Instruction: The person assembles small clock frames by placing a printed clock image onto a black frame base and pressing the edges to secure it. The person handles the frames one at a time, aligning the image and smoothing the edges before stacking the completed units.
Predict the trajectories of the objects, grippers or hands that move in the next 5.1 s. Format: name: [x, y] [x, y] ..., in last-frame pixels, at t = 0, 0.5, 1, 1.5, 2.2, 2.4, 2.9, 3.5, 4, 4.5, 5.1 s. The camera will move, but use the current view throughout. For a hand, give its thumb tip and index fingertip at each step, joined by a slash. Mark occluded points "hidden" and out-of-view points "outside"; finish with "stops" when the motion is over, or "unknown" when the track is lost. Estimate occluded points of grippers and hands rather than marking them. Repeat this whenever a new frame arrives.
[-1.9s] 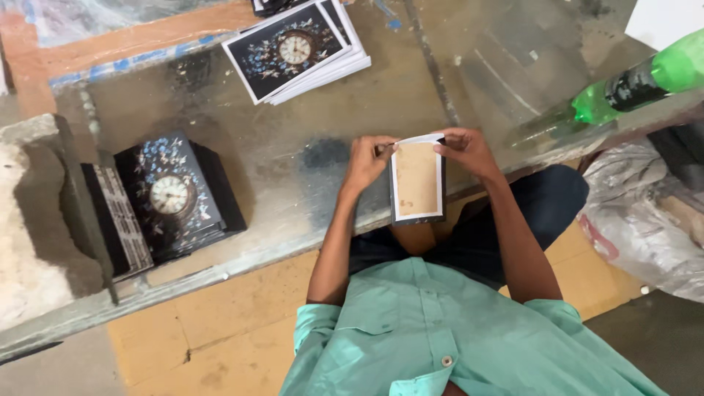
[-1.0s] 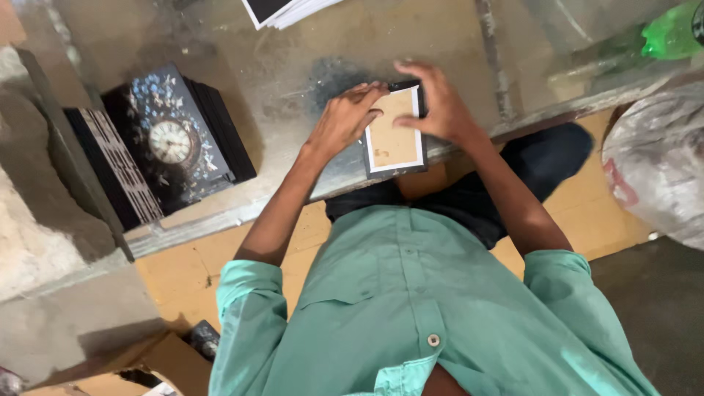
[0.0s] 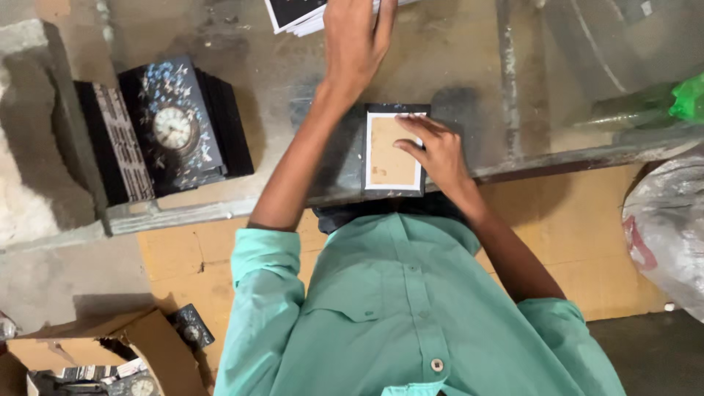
clock-print covered board: [396, 150] [391, 153] [386, 154] [221, 83] [152, 115] stops
clock-print covered board: [297, 11] [297, 11] [297, 11] [297, 11] [297, 11] outside outside [415, 82] [388, 151] [396, 109] [392, 104]
left hand: [393, 11]/outside [435, 58]/[455, 17] [428, 71]/[423, 48] [170, 111]/[128, 88] outside outside outside [320, 50]/[330, 56] [363, 139]/[390, 86] [363, 108]/[379, 74] [323, 113]/[328, 84]
right hand: [395, 146]/[401, 120] [388, 148]/[452, 93] [373, 172]/[437, 110] [400, 172]/[447, 136] [422, 165]/[440, 145] [427, 167]/[439, 151] [429, 172]/[433, 156] [429, 144]/[466, 65] [423, 148]/[418, 118] [420, 92]/[416, 72] [436, 115]/[482, 64]

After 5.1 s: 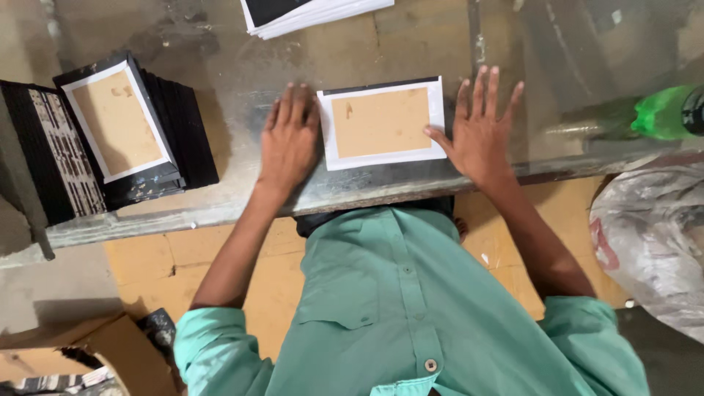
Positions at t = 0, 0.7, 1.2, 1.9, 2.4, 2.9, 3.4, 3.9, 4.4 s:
clock-print covered board: [382, 123] [408, 142] [397, 141] [388, 149] [383, 145] [392, 151] [404, 143] stops
left hand: [310, 127]/[315, 98] [359, 108]/[367, 58] [372, 134]/[392, 112] [359, 153]/[361, 128] [350, 142]/[337, 116] [380, 140]/[366, 154] [383, 92]/[400, 99] [374, 80]/[390, 93] [382, 89]/[386, 78]
right hand: [424, 129]/[468, 79] [436, 158]/[432, 144] [437, 129]/[434, 107] [435, 153]/[463, 119] [401, 164]/[438, 108] [398, 183]/[416, 147] [459, 83]/[428, 83] [431, 85]/[419, 85] [417, 104]/[420, 86]

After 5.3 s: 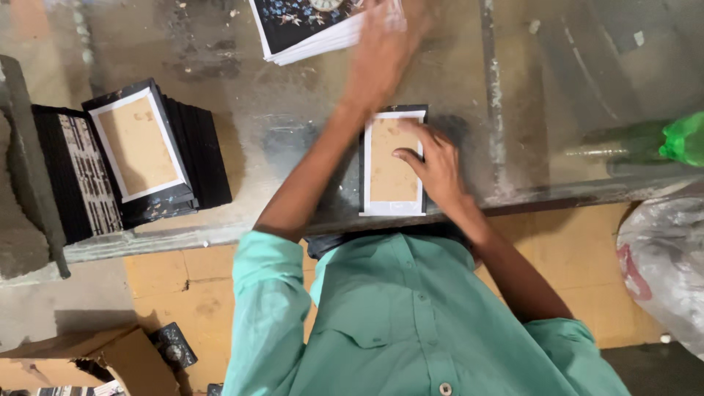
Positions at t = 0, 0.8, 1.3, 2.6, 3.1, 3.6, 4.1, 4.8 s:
clock-print covered board: [394, 162] [397, 170] [451, 138] [387, 178] [385, 172] [401, 181] [391, 183] [97, 153]
left hand: [407, 48]/[413, 25] [435, 95]/[426, 72] [394, 183]/[404, 163] [381, 145]/[382, 106] [373, 125]/[381, 117] [437, 113]/[460, 74] [426, 113]/[418, 92] [179, 184]/[145, 166]
right hand: [391, 157]/[407, 118] [384, 184]/[454, 127] [468, 156]/[476, 127] [411, 140]/[411, 131] [387, 176]/[388, 138] [400, 173]/[431, 132] [373, 210]/[434, 142] [400, 186]/[452, 150]

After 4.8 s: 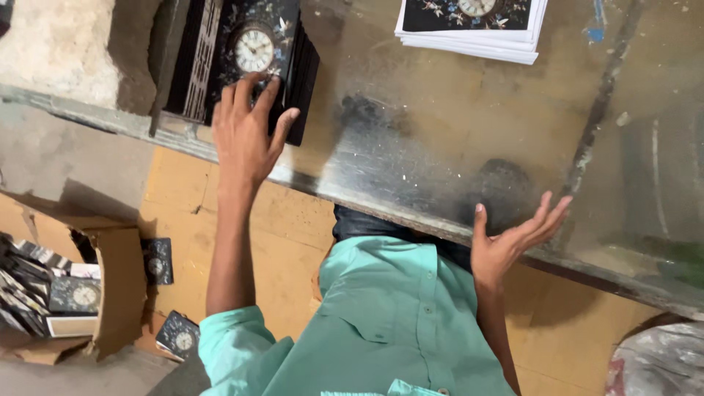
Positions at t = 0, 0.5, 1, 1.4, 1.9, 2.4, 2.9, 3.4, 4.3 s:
clock-print covered board: [254, 44] [314, 80] stops
clock-print covered board: [468, 13] [468, 13] [486, 4] [488, 4] outside [518, 4] [481, 9] [485, 1] outside
left hand: [295, 106]/[276, 76] [520, 56]/[539, 7] [524, 46]/[516, 43] [543, 55]/[531, 42] [528, 14]/[514, 25] outside [538, 57]/[532, 38] [545, 7]/[523, 19] outside
right hand: [476, 205]/[549, 194] [485, 217]/[535, 202] [501, 225]/[539, 211] [508, 222]/[534, 211] [509, 222]/[533, 210] [511, 224]/[534, 211] [509, 228]/[525, 215] [509, 227]/[522, 217] [491, 114]/[570, 73]

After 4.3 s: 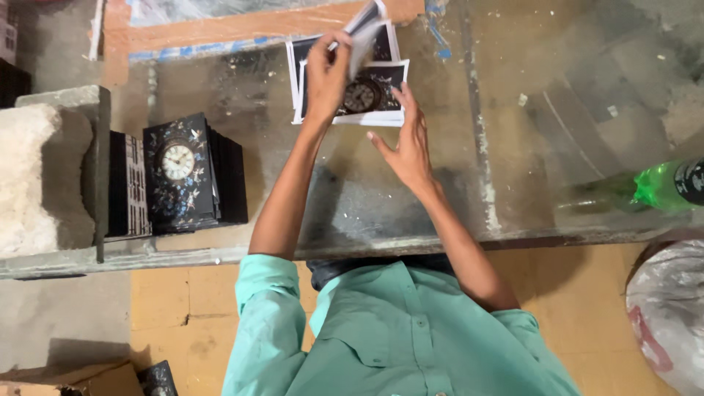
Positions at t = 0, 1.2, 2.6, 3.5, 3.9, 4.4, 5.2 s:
clock-print covered board: [362, 35] [384, 194] [396, 182] [402, 223] [389, 210] [390, 206] [383, 199]
left hand: [346, 43]/[352, 47] [360, 183]/[376, 164] [411, 156]/[400, 140] [387, 214]/[416, 184] [371, 200]/[381, 188] [361, 207]/[375, 191] [366, 212]/[350, 173]
right hand: [370, 138]/[405, 88] [418, 180]/[415, 163] [389, 209]/[460, 160] [423, 226]/[417, 206] [435, 197]/[430, 187] [391, 220]/[396, 188] [382, 218]/[413, 175]

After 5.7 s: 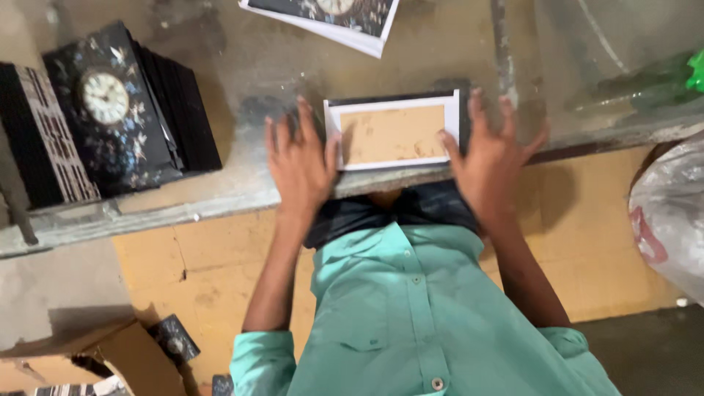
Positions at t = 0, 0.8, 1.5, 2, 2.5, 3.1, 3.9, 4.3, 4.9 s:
clock-print covered board: [393, 131] [441, 128] [451, 129] [452, 126] [456, 144] [452, 132] [446, 132] [440, 146] [505, 120]
left hand: [345, 135]/[307, 95] [433, 89]/[443, 94] [432, 54]/[445, 73] [439, 53]/[449, 66] [437, 91]/[446, 64] [446, 107]/[457, 88] [523, 30]/outside [484, 63]/[478, 41] [448, 152]/[463, 125]
right hand: [433, 137]/[471, 93] [492, 101]/[477, 93] [497, 78]/[484, 83] [500, 71]/[485, 80] [478, 98]/[483, 81] [458, 126]/[464, 80] [446, 119]/[540, 64] [428, 158]/[513, 90] [534, 118]/[532, 101]

